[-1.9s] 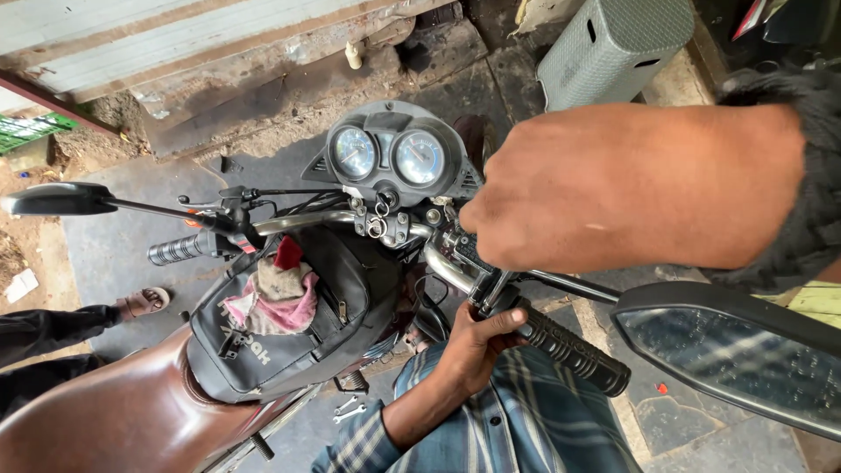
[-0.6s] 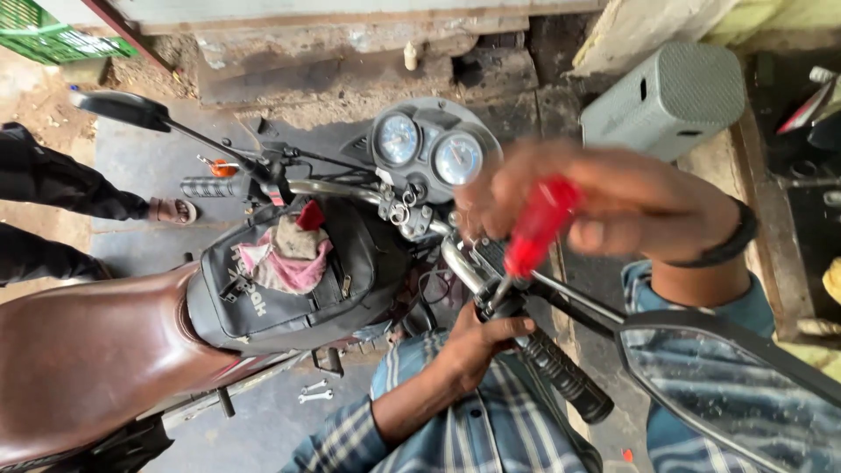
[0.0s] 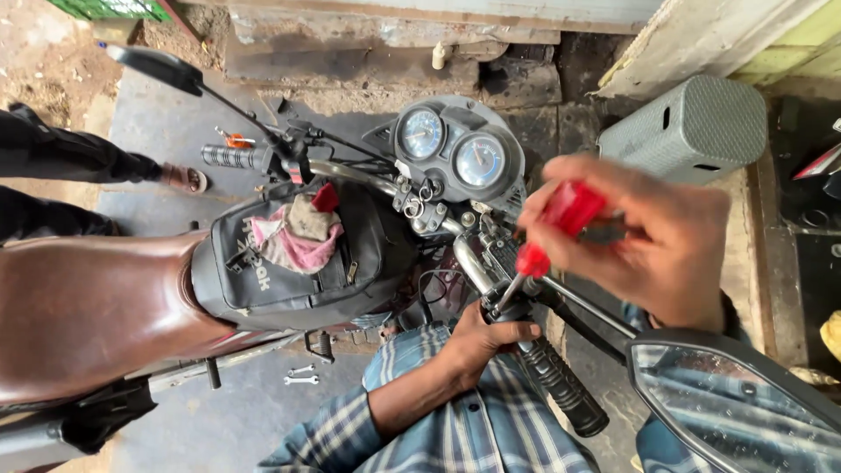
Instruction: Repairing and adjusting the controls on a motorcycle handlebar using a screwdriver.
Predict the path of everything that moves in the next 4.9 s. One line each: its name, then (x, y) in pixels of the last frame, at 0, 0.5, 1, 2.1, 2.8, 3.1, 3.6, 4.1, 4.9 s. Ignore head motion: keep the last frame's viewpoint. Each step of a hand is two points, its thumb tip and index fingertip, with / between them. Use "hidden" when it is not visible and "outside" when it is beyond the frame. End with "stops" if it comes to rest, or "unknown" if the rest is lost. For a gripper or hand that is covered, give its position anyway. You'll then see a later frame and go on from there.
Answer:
red-handled screwdriver: (549, 240) (539, 228) (557, 264) (545, 262) (552, 288) (555, 278) (609, 236) (562, 253) (530, 252)
right hand: (544, 228)/(561, 169) (527, 218)/(539, 145) (551, 249)/(568, 205) (539, 282)/(540, 218) (544, 286)/(557, 250) (601, 276)/(568, 244) (650, 284)/(634, 274) (582, 242)/(567, 263) (523, 193)/(495, 200)

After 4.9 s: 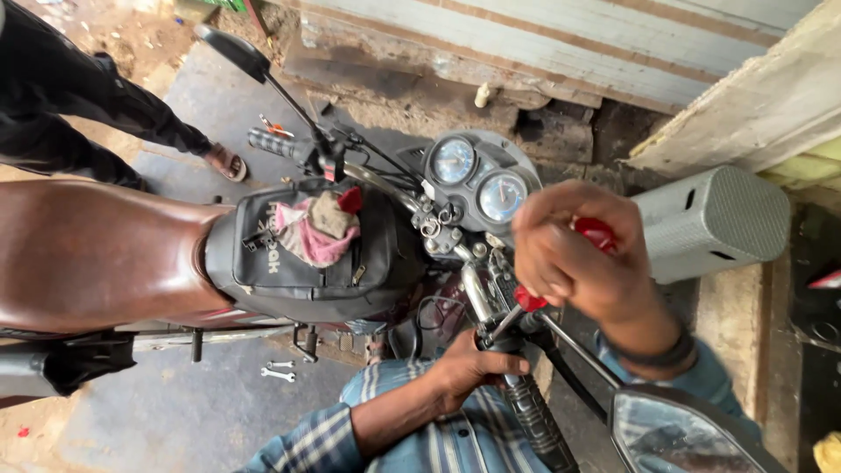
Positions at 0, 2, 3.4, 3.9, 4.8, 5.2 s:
red-handled screwdriver: (545, 286) (597, 446) (542, 366) (499, 327) (528, 386) (522, 295)
left hand: (523, 368)/(521, 343) (550, 394)/(534, 358) (473, 390)/(485, 370) (474, 390)/(485, 372) (480, 396)/(496, 379) (482, 382)/(498, 368)
right hand: (551, 231)/(521, 233) (592, 469)/(604, 435) (547, 399)/(546, 363) (549, 381)/(543, 330) (544, 415)/(574, 389) (489, 321)/(513, 303)

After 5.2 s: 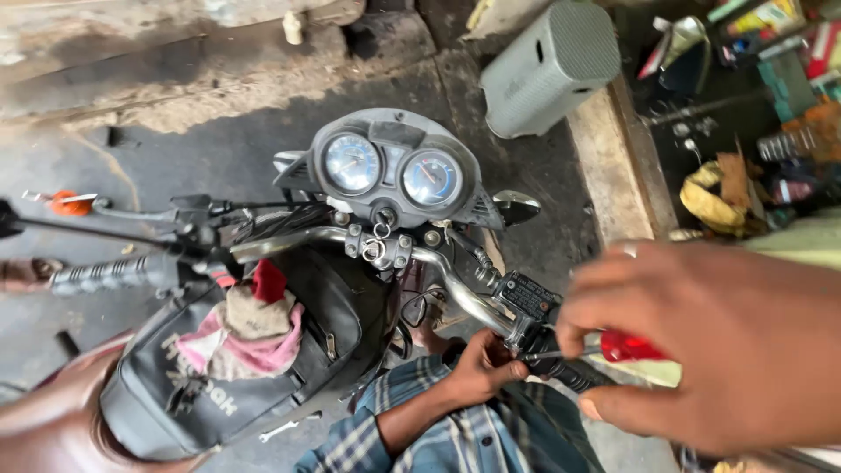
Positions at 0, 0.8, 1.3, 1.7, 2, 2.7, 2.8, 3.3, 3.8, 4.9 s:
red-handled screwdriver: (615, 347) (598, 322) (583, 347) (604, 341) (596, 354) (610, 336) (597, 325) (601, 340) (664, 315) hidden
left hand: (525, 369)/(525, 340) (535, 374)/(547, 336) (540, 371)/(550, 337) (541, 370)/(550, 338) (542, 375)/(550, 332) (540, 372)/(548, 333) (543, 374)/(551, 336) (552, 374)/(562, 335) (554, 369)/(559, 327) (530, 353)/(538, 326)
right hand: (608, 409)/(604, 357) outside outside outside outside outside outside outside (781, 311)/(745, 269) unknown

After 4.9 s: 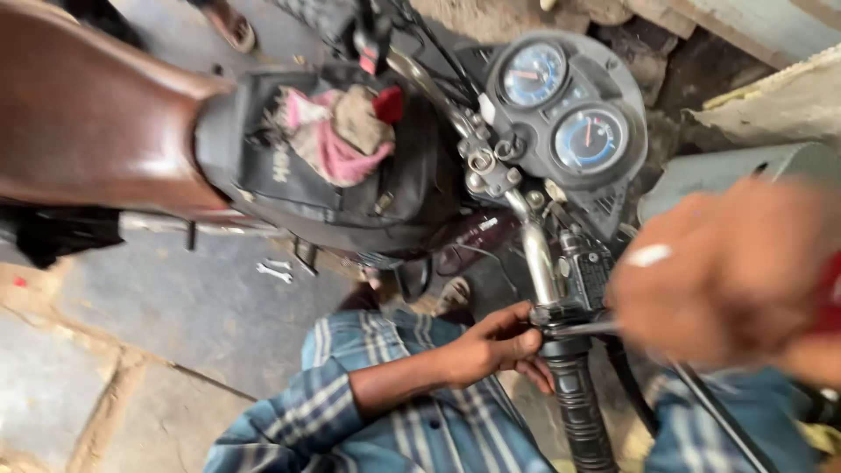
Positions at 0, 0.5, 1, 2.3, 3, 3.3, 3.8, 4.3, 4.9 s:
red-handled screwdriver: hidden hidden (473, 452) (251, 169) (285, 174) stops
pink, beige and red rag: (342, 134) (370, 141) (337, 320) (246, 278) (229, 306) (320, 360) (453, 416) (450, 442) (400, 241)
left hand: (535, 335)/(557, 330) (395, 171)/(403, 143) (369, 320)/(353, 310) (264, 250)/(260, 240) (256, 285)/(268, 283) (327, 359)/(335, 341) (415, 396)/(437, 388) (444, 437)/(462, 414) (464, 302)/(461, 288)

